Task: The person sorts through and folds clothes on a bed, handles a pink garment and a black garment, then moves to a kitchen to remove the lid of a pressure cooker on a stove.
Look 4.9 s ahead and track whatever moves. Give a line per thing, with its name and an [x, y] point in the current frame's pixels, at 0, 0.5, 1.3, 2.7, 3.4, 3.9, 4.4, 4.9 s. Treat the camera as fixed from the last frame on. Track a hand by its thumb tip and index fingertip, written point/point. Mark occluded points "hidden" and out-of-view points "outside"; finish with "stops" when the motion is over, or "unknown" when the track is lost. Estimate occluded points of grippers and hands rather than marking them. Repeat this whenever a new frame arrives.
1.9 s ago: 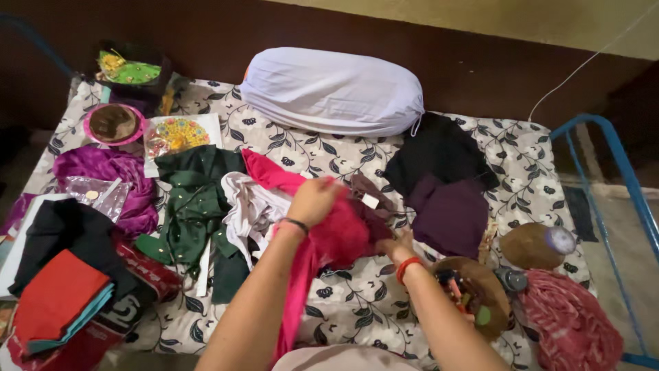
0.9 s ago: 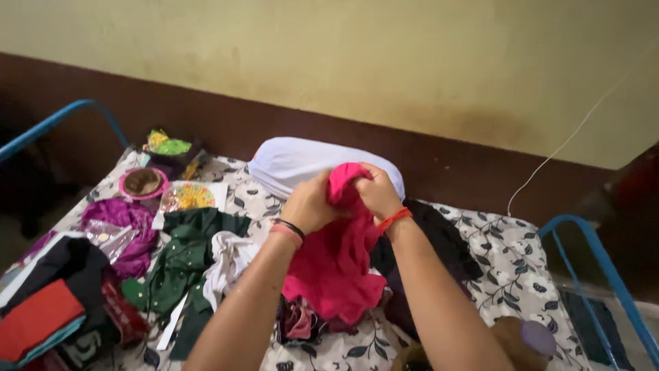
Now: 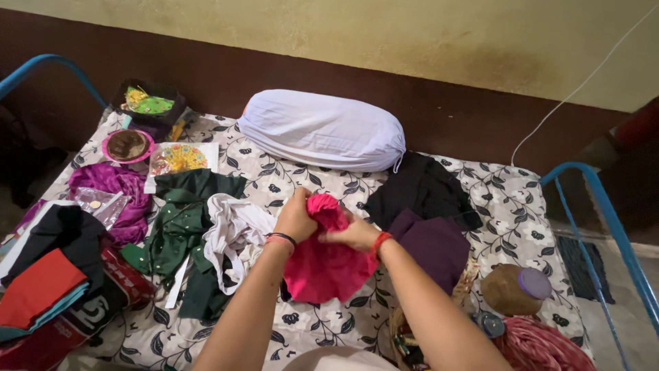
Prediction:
left hand: [312, 216]/[310, 196] [303, 220]/[305, 216] [320, 237]/[313, 225] [296, 224]/[298, 222] [301, 230]/[302, 223] [313, 233]/[307, 225] [298, 227]/[301, 223] [296, 227]/[301, 220]
right hand: [329, 231]/[323, 221] [336, 241]/[339, 226] [336, 237]/[339, 230] [315, 241]/[312, 235] [312, 244]/[313, 228] [323, 226]/[323, 217] [321, 242]/[325, 232] [319, 243]/[321, 233]

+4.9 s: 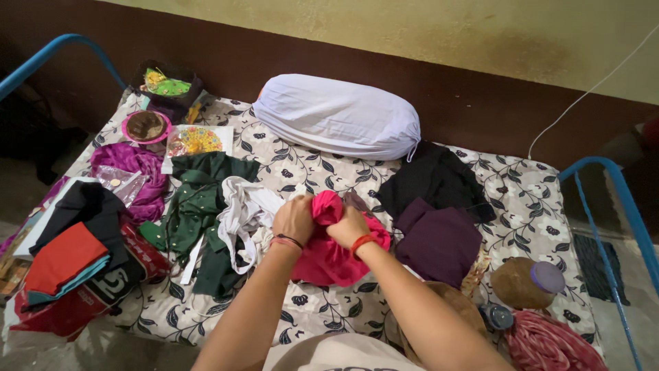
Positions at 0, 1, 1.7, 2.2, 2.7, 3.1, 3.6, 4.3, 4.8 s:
pink leggings: [332, 245] [332, 244] [331, 239] [329, 242] [337, 242] [330, 235] [332, 239] [334, 224] [352, 196]
left hand: [308, 209]/[313, 202] [312, 206]/[314, 203] [311, 206]/[314, 195] [310, 204]/[311, 199] [334, 215]/[332, 202] [311, 199]/[314, 190] [327, 213]/[324, 195] [316, 198]/[314, 181] [175, 171]/[183, 176]
right hand: [330, 225]/[332, 216] [331, 217]/[334, 206] [329, 219]/[329, 205] [323, 220]/[323, 200] [344, 207]/[345, 199] [333, 225]/[326, 213] [343, 218]/[337, 210] [354, 216]/[352, 215] [406, 172]/[412, 181]

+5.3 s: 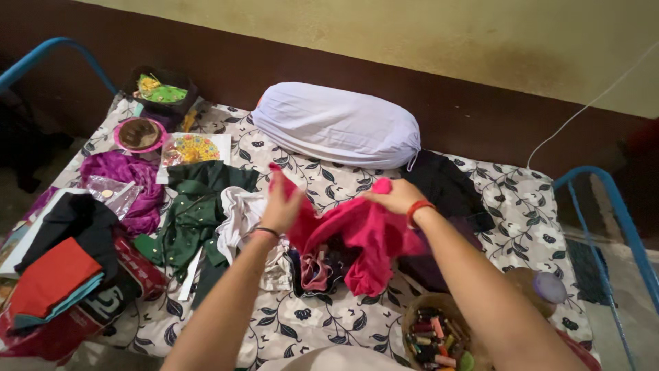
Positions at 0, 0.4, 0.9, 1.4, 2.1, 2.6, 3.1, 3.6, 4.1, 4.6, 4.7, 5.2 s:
pink leggings: [355, 229] [339, 241] [319, 223] [181, 284] hidden hidden outside outside outside outside outside outside
left hand: [301, 188]/[290, 179] [344, 181]/[343, 195] [303, 171]/[308, 178] outside unknown
right hand: [367, 196]/[376, 198] [344, 220]/[338, 197] [353, 209]/[335, 211] [185, 185]/[176, 177] unknown

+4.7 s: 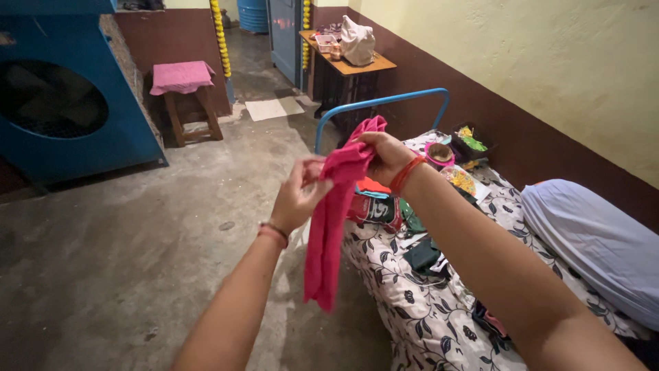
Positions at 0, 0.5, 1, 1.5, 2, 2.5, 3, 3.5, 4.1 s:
pink leggings: [334, 206] [323, 195] [324, 205] [325, 215] [327, 180] [372, 223] [442, 224] [566, 247] [622, 234]
left hand: [334, 186]/[325, 164] [283, 202]/[286, 195] [309, 235]/[298, 233] [276, 223]/[276, 217] [284, 167]/[288, 160] [366, 190]/[363, 179] [425, 187]/[428, 184] [578, 201]/[572, 200] [650, 201]/[648, 205]
right hand: [357, 137]/[355, 139] [363, 126]/[355, 124] [349, 126]/[337, 120] [398, 150]/[387, 144] [450, 137]/[430, 134] [410, 190]/[387, 183] [522, 193]/[489, 185] outside/[619, 227] outside

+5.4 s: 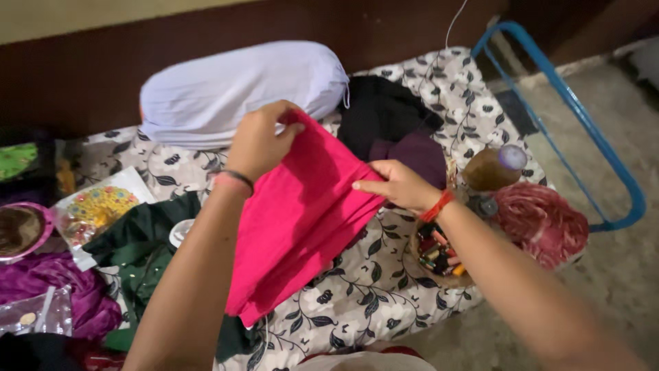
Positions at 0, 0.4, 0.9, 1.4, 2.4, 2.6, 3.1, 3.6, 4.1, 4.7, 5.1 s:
pink leggings: [297, 216] [363, 182] [340, 206] [332, 218] [437, 112] [425, 153] [416, 165] [416, 165] [416, 165] [416, 165] hidden
black garment: [383, 111] [383, 111] [383, 111] [383, 111] [383, 111] [383, 111] [383, 111] [372, 111] [323, 131] [199, 357] outside
left hand: [299, 127]/[300, 115] [360, 140]/[362, 134] [292, 232]/[301, 226] [310, 231]/[302, 209] [402, 151]/[418, 142] [396, 192]/[408, 183] [365, 149]/[362, 147] [340, 139]/[337, 143] [287, 135]/[289, 126] [105, 353]/[117, 315] outside
right hand: [357, 186]/[349, 183] [396, 177]/[409, 178] [347, 263]/[353, 255] [347, 225]/[361, 215] [461, 159]/[444, 149] [443, 201]/[430, 192] [411, 138]/[416, 127] [376, 118]/[378, 115] [369, 134]/[372, 120] [215, 316]/[135, 245] outside

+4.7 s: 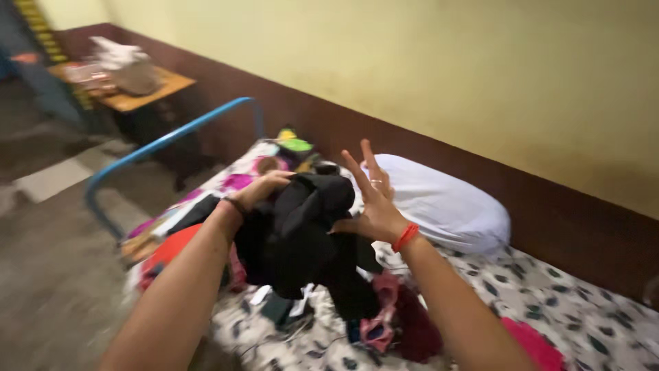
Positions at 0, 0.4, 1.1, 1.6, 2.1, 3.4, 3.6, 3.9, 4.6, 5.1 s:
black garment: [307, 237] [125, 329] outside [112, 353] [179, 337] [177, 343] [174, 329] [181, 334] [178, 328] [184, 334]
left hand: [292, 195]/[307, 189] [54, 250]/[74, 229] outside outside [124, 271]/[113, 246] [119, 289]/[119, 286] [155, 289]/[136, 279] [126, 286]/[127, 280] [145, 293]/[137, 270] [149, 293]/[140, 271]
right hand: [336, 220]/[355, 158] [122, 203]/[127, 200] [2, 276]/outside [101, 269]/[69, 273] [129, 299]/[115, 280] [153, 296]/[139, 279] [174, 268]/[161, 252] [168, 297]/[154, 273] [171, 282]/[149, 268] [179, 304]/[167, 280]

